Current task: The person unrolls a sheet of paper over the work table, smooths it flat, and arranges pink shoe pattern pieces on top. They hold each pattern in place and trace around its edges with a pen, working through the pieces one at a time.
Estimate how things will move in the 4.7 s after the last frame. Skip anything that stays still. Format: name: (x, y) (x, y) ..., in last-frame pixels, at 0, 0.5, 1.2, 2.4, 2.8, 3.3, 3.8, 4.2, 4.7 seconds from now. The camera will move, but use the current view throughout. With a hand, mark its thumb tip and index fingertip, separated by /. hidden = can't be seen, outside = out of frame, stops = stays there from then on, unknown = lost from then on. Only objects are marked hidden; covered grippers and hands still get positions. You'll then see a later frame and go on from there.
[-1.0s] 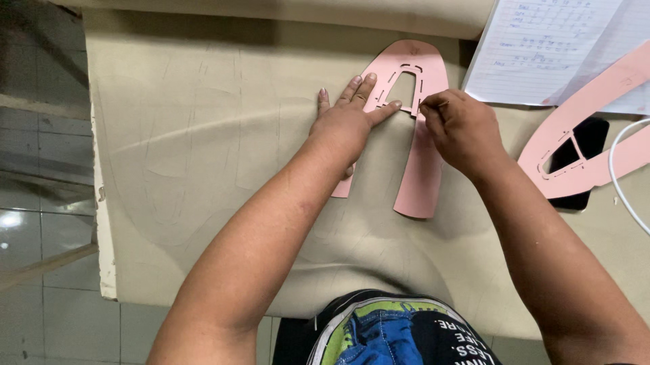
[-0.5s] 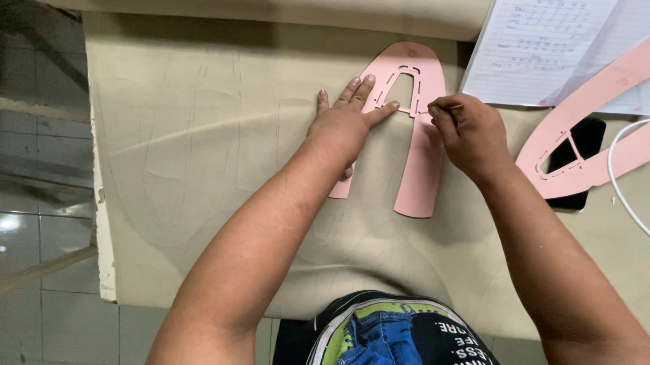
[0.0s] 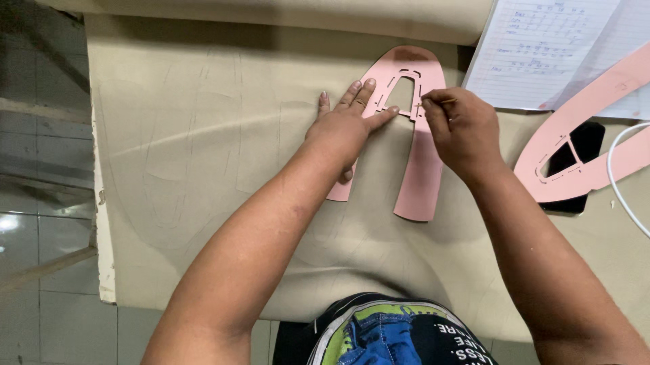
pink shoe pattern piece: (427, 89) (427, 84) (401, 118) (484, 260) stops
pink shoe pattern piece: (559, 126) (559, 126) (559, 126) (559, 126) (559, 126) (559, 126) (563, 94) (576, 45) outside
open lined notebook: (587, 51) (587, 51) (587, 51) (587, 51) (587, 51) (587, 51) (574, 33) (533, 40) outside
thin pen: (439, 102) (393, 105) (442, 208) (553, 211) (581, 203) (601, 180) outside outside outside
large beige paper roll: (325, 15) (325, 15) (325, 15) (325, 15) (325, 15) (325, 15) (325, 15) outside outside
left hand: (335, 178)/(396, 110) (335, 179)/(381, 123) (343, 178)/(308, 139) (383, 257)/(363, 224) (374, 259)/(364, 228) (444, 164)/(423, 132) (477, 35)/(443, 51) (467, 7)/(448, 23) outside
right hand: (423, 106)/(424, 102) (386, 103)/(387, 99) (437, 221)/(439, 203) (528, 223)/(554, 204) (551, 212)/(587, 196) (617, 169)/(608, 166) (646, 123)/(636, 123) outside outside

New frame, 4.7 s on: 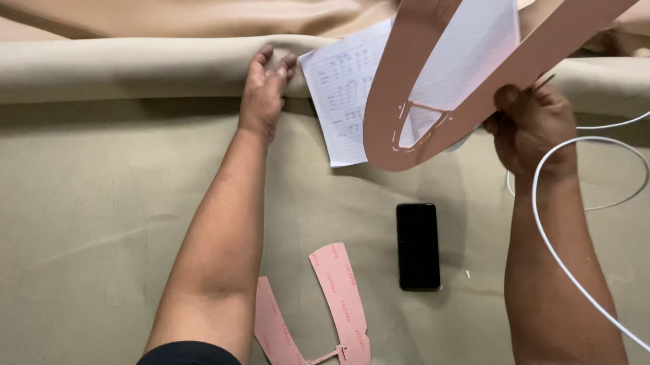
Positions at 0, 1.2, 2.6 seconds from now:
pink shoe pattern piece: (391, 93) (359, 39) (359, 39)
open lined notebook: (432, 79) (411, 35) (411, 35)
black smartphone: (417, 246) (422, 239) (242, 104)
thin pen: (543, 83) (438, 254) (334, 299)
left hand: (283, 64)/(272, 41) (255, 106)/(265, 71) (209, 81)/(235, 47)
right hand: (512, 83)/(507, 90) (406, 265)/(461, 220) (330, 307)/(317, 275)

